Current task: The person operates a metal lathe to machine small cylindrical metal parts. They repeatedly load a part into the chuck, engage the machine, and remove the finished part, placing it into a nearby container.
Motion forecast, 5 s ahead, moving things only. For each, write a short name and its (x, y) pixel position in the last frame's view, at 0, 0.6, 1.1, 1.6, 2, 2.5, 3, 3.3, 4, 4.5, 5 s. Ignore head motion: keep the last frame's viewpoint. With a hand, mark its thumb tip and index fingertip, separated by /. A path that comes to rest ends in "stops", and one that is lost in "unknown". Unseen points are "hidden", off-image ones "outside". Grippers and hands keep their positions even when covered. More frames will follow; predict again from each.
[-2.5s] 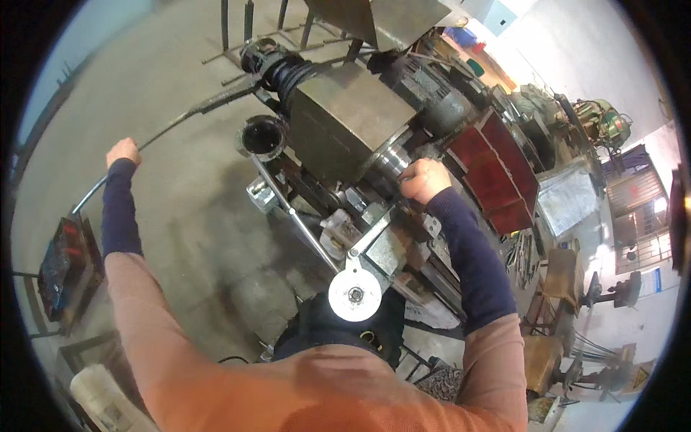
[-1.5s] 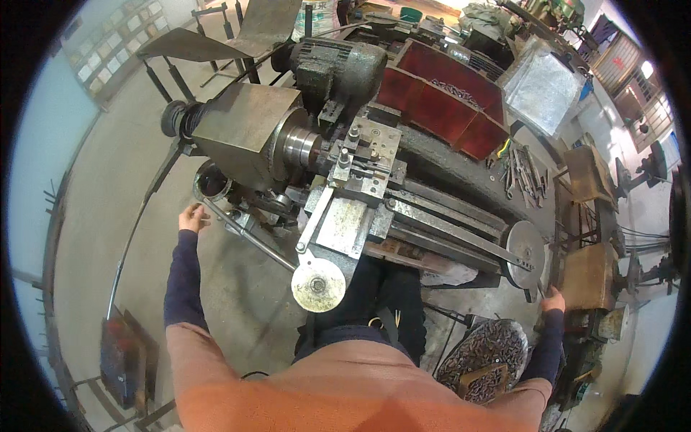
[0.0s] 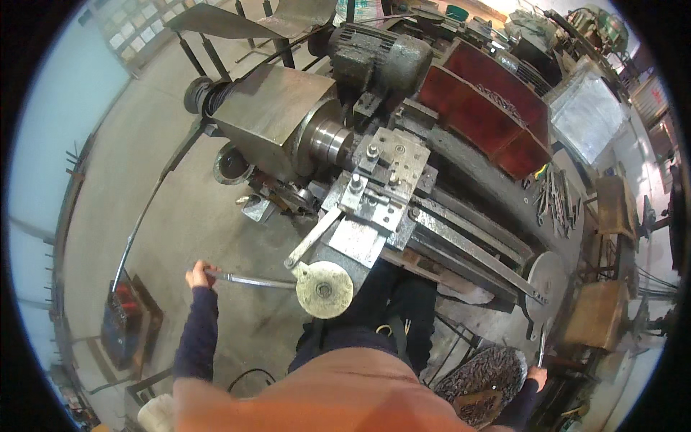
long bent steel clamping lever: (154, 192) (154, 192) (154, 192) (154, 192) (154, 192) (153, 183) (170, 217) (177, 195) (174, 224) stops
steel feed lever on large grey disc: (541, 351) (533, 353) (564, 329) (572, 340) stops
small cylindrical metal part: hidden hidden hidden hidden hidden (353, 154) (346, 146) (469, 94) hidden hidden hidden
left hand: (201, 261)/(203, 266) (201, 256)/(205, 257) (195, 259)/(196, 267) (251, 205)/(244, 198) (255, 212)/(252, 209) (163, 172)/(161, 166) (179, 248)/(173, 259) (180, 241)/(170, 242) (266, 212)/(273, 196) (273, 216)/(280, 200) (272, 219)/(280, 204)
right hand: (535, 368)/(539, 372) (521, 375)/(525, 381) (566, 340)/(569, 342) (534, 343)/(548, 333) (549, 322)/(554, 311) (368, 161)/(359, 144) (352, 150)/(357, 146) (473, 109)/(473, 95) (505, 400)/(507, 396) (471, 407)/(481, 397) (473, 405)/(480, 397)

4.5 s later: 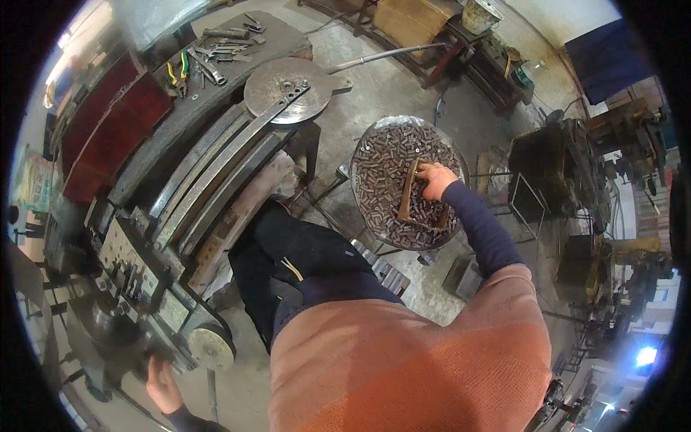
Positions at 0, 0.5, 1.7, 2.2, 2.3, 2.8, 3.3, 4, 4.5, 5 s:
small cylindrical metal part: hidden (421, 175) (272, 213) (191, 309) (188, 310) (192, 309) (196, 317) (197, 325) (195, 330) (187, 332)
left hand: (164, 365)/(153, 355) (166, 367)/(156, 356) (181, 348)/(168, 334) (194, 324)/(196, 310) (191, 322)/(195, 307) (196, 320)/(199, 310) (201, 326)/(200, 314) (195, 332)/(213, 324) (192, 336)/(212, 331) (197, 333)/(215, 326)
right hand: (427, 192)/(420, 176) (426, 189)/(420, 177) (318, 239)/(283, 221) (235, 325)/(209, 304) (236, 330)/(206, 306) (231, 329)/(204, 308) (232, 339)/(207, 313) (233, 335)/(201, 331) (231, 353)/(202, 336) (224, 353)/(197, 329)

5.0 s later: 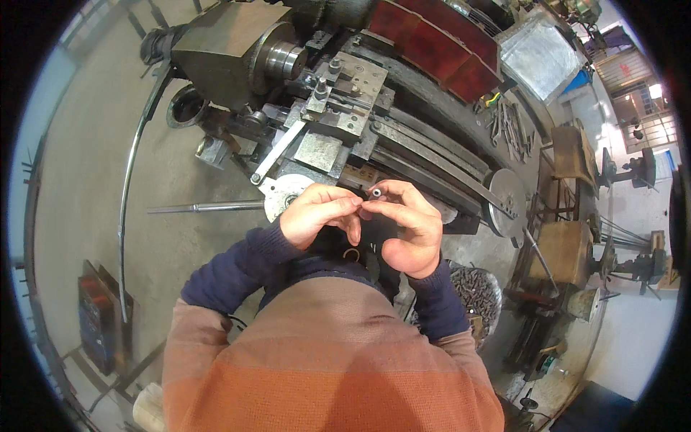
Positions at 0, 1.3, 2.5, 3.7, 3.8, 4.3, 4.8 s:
long bent steel clamping lever: (130, 164) (130, 164) (103, 160) (107, 148) stops
steel feed lever on large grey disc: (542, 261) (542, 261) hidden (535, 251) (538, 262) (509, 268) (507, 267)
small cylindrical metal part: (376, 194) (312, 68) (311, 74) hidden hidden hidden hidden
left hand: (355, 198)/(363, 217) (147, 164)/(142, 148) (88, 196)/(87, 193) (150, 204)/(145, 201) (157, 200)/(158, 202) (151, 215)/(154, 215) (152, 208)/(156, 206)
right hand: (380, 244)/(372, 202) (326, 80)/(321, 72) (321, 77)/(313, 74) (526, 250)/(531, 244) (531, 260)/(536, 257) (501, 284)/(504, 284) (498, 284)/(502, 285)

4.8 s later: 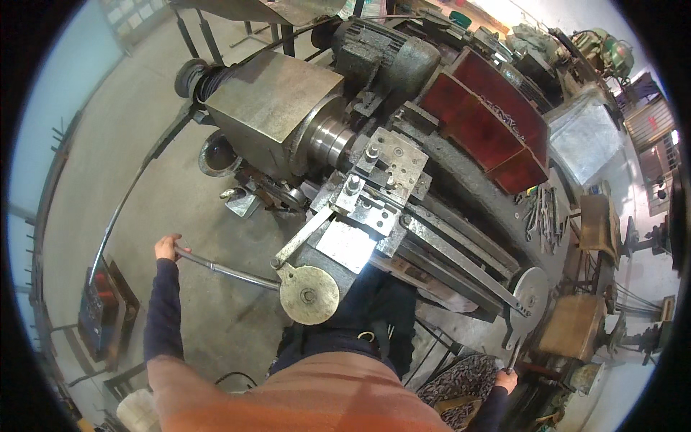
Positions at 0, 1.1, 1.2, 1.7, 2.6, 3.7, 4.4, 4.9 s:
long bent steel clamping lever: (134, 185) (134, 185) (134, 185) (134, 185) (163, 197) (153, 204) stops
steel feed lever on large grey disc: (514, 357) (550, 355) stops
small cylindrical metal part: hidden hidden hidden hidden (339, 146) (385, 324) (381, 324) (363, 304)
left hand: (174, 238)/(178, 237) (236, 193)/(231, 188) (242, 193)/(236, 189) (238, 198)/(233, 191) (156, 237)/(146, 245) (377, 328)/(389, 316) (374, 330)/(384, 320) (354, 321)/(373, 313)
right hand: (502, 371)/(506, 371) (519, 364)/(529, 358) (519, 368)/(526, 362) (544, 283)/(547, 266) (349, 151)/(346, 143) (398, 362)/(384, 331) (389, 359)/(380, 332) (386, 348)/(371, 330)

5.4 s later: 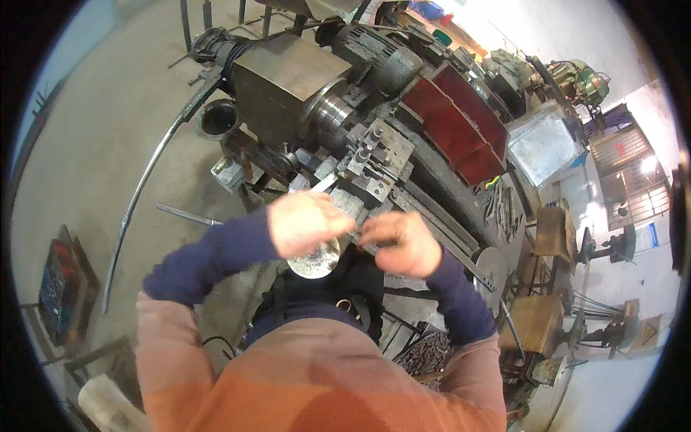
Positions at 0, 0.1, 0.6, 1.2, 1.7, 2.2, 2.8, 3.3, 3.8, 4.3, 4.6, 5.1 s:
long bent steel clamping lever: (153, 160) (153, 160) (153, 159) (129, 129) (138, 129) stops
steel feed lever on pale disc: (205, 220) (205, 220) (205, 220) (205, 220) (205, 220) (205, 220) (216, 239) (218, 232) (218, 232) (225, 226) (249, 191) (250, 194)
steel feed lever on large grey disc: (512, 329) (512, 329) (512, 329) (512, 329) (512, 329) (506, 318) (486, 337) (481, 341) (479, 339) (491, 333) (493, 331) (480, 337)
small cylindrical metal part: (357, 232) (362, 183) (343, 130) (351, 132) hidden hidden hidden hidden hidden hidden hidden hidden
left hand: (322, 235)/(338, 225) (274, 201)/(290, 184) (138, 211)/(131, 202) (100, 157)/(100, 155) (219, 170)/(218, 163) (180, 182)/(177, 172) (147, 220)/(150, 218) (151, 206)/(155, 203) (152, 204)/(156, 200) (166, 193)/(163, 197) (210, 147)/(201, 147) (219, 143)/(209, 140)
right hand: (384, 254)/(366, 239) (384, 203)/(368, 188) (354, 136)/(348, 129) (355, 136)/(354, 133) (472, 229)/(469, 211) (502, 318)/(510, 310) (479, 350)/(483, 352) (471, 354)/(474, 355) (470, 351)/(473, 353) (487, 342)/(491, 345) (491, 339)/(495, 342) (471, 352)/(474, 357)

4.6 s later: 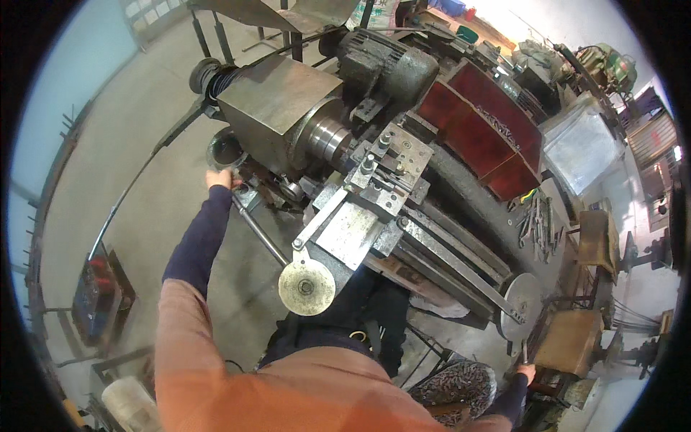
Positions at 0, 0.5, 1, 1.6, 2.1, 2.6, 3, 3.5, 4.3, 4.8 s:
long bent steel clamping lever: (144, 168) (144, 168) (144, 168) (144, 168) (144, 168) (144, 168) (144, 168) (144, 168) (148, 161) (165, 197)
steel feed lever on pale disc: (253, 222) (254, 225) (253, 223) (254, 223) (253, 226) (249, 222) (232, 215) stops
steel feed lever on large grey disc: (525, 356) (508, 365) (525, 354) (526, 356) (506, 366) (538, 354) (537, 368) stops
left hand: (224, 174)/(216, 174) (233, 169)/(224, 167) (227, 166)/(223, 167) (233, 176)/(233, 173) (231, 177)/(230, 173) (238, 174)/(238, 174) (235, 198)/(228, 190) (248, 195)/(244, 193) (151, 164)/(149, 158) (158, 216)/(153, 230)
right hand: (522, 364)/(526, 368) (497, 380)/(500, 385) (520, 363)/(526, 365) (523, 361)/(525, 366) (497, 377)/(502, 382) (534, 350)/(542, 350) (491, 369)/(502, 363) (504, 343)/(510, 334) (361, 165)/(361, 152) (352, 161)/(351, 153)

